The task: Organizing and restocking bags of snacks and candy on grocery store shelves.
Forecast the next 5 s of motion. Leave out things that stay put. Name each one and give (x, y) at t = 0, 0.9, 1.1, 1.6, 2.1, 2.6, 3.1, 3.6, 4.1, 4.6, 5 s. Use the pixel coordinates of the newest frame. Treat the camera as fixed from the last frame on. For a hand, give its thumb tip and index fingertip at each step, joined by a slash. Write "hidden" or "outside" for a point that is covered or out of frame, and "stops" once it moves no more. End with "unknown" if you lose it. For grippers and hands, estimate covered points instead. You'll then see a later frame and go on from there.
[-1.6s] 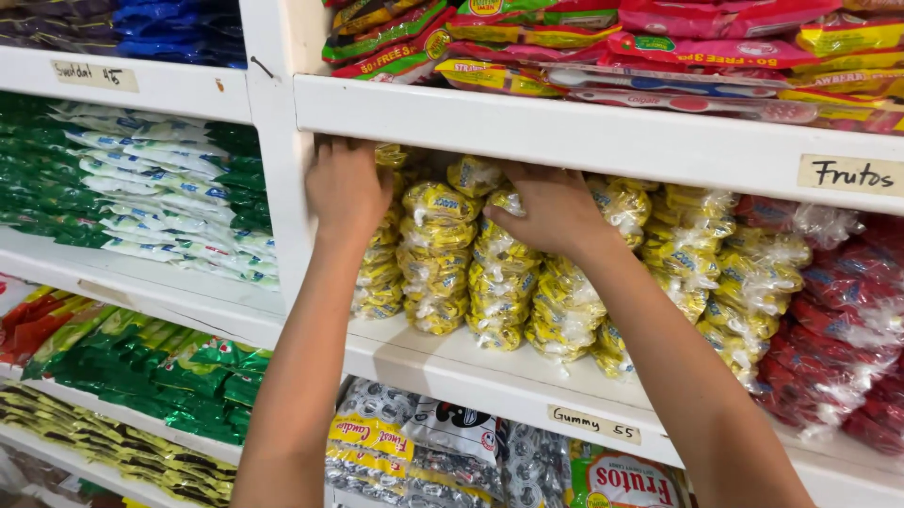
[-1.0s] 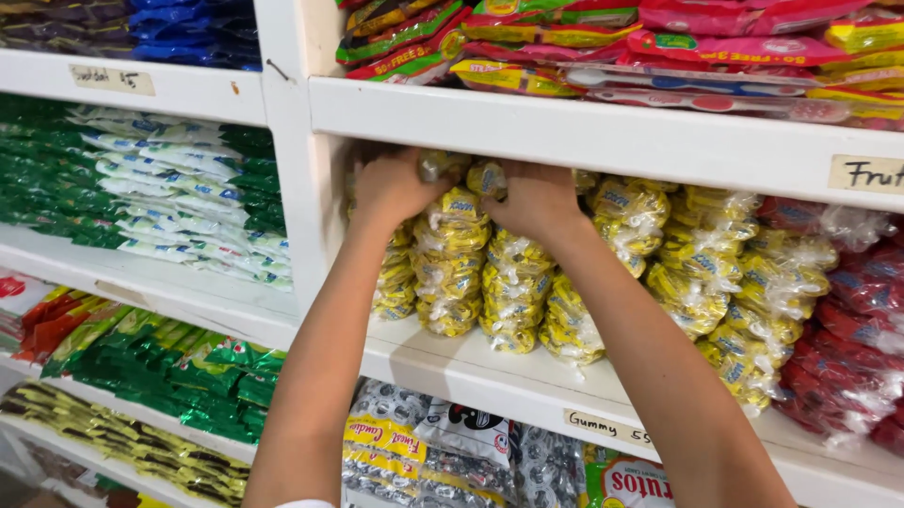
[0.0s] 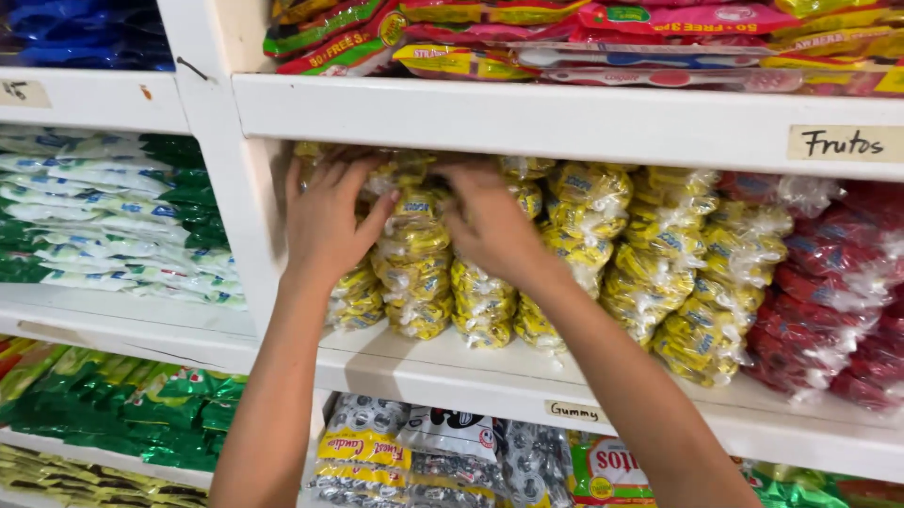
left hand: (392, 192)/(377, 161) (508, 144)/(491, 120) (472, 188)/(468, 176) (511, 186)/(528, 158) (517, 192)/(504, 159) (564, 205)/(578, 161) (578, 170)/(578, 149) (584, 214)/(560, 152) (630, 172)/(595, 129) (643, 177)/(617, 142) (699, 230)/(699, 177)
right hand: (448, 209)/(436, 168) (528, 211)/(543, 176) (527, 224)/(537, 198) (623, 185)/(640, 143) (522, 196)/(530, 184) (686, 208)/(678, 191) (673, 194)/(679, 195) (627, 181)/(629, 163) (790, 203)/(810, 179) (702, 165)/(724, 148) (777, 212)/(790, 208)

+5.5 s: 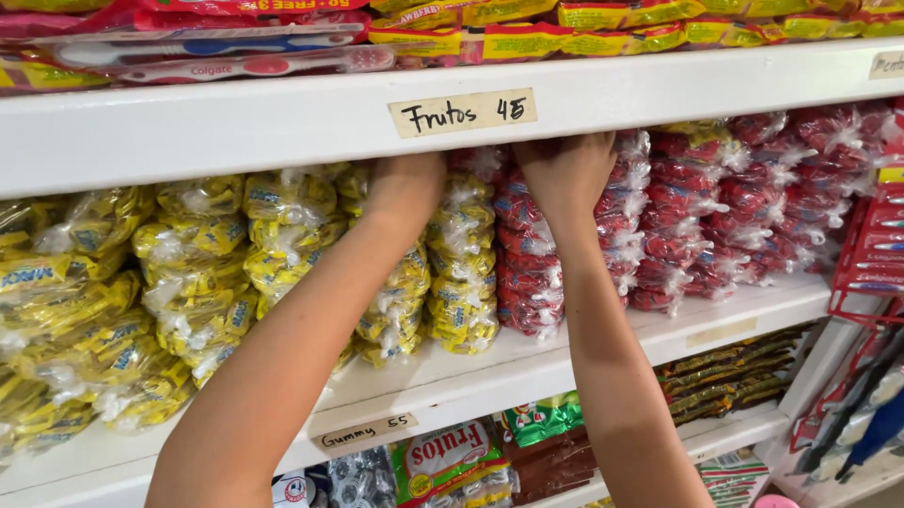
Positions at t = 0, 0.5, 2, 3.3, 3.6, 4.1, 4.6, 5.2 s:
left hand: (424, 167)/(423, 149) (477, 163)/(460, 123) (476, 185)/(470, 152) (461, 192)/(471, 160) (465, 187)/(469, 145) (410, 156)/(396, 142) (432, 172)/(418, 141) (567, 187)/(568, 141)
right hand: (517, 132)/(552, 102) (505, 166)/(519, 126) (511, 182)/(517, 148) (548, 178)/(569, 130) (566, 161)/(583, 128) (546, 152)/(551, 134) (588, 164)/(602, 145) (676, 150)/(709, 117)

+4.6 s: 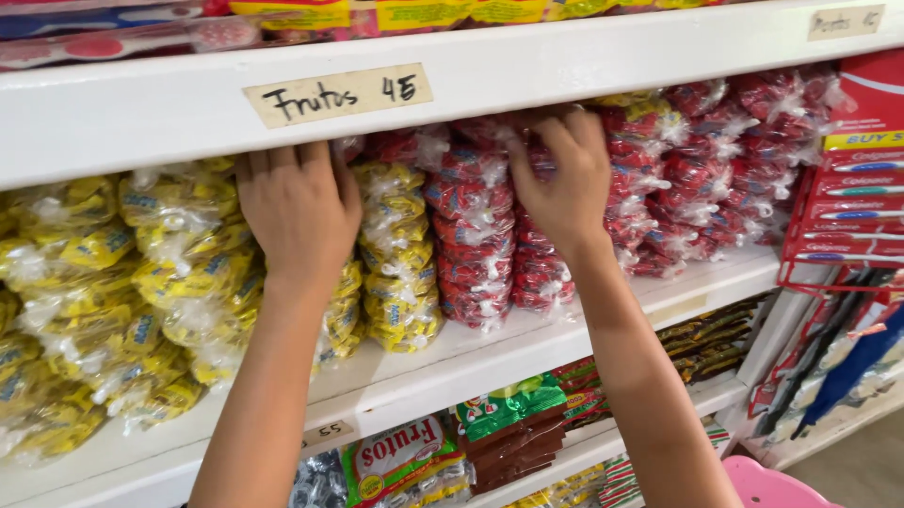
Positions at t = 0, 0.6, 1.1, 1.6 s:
red and yellow candy bag: (631, 107) (631, 107) (656, 101) (727, 181)
left hand: (339, 161)/(317, 126) (492, 172)/(486, 120) (561, 147)/(563, 87) (600, 93)/(557, 51)
right hand: (517, 143)/(531, 121) (621, 121)/(654, 83) (655, 121)/(683, 107) (768, 202)/(791, 223)

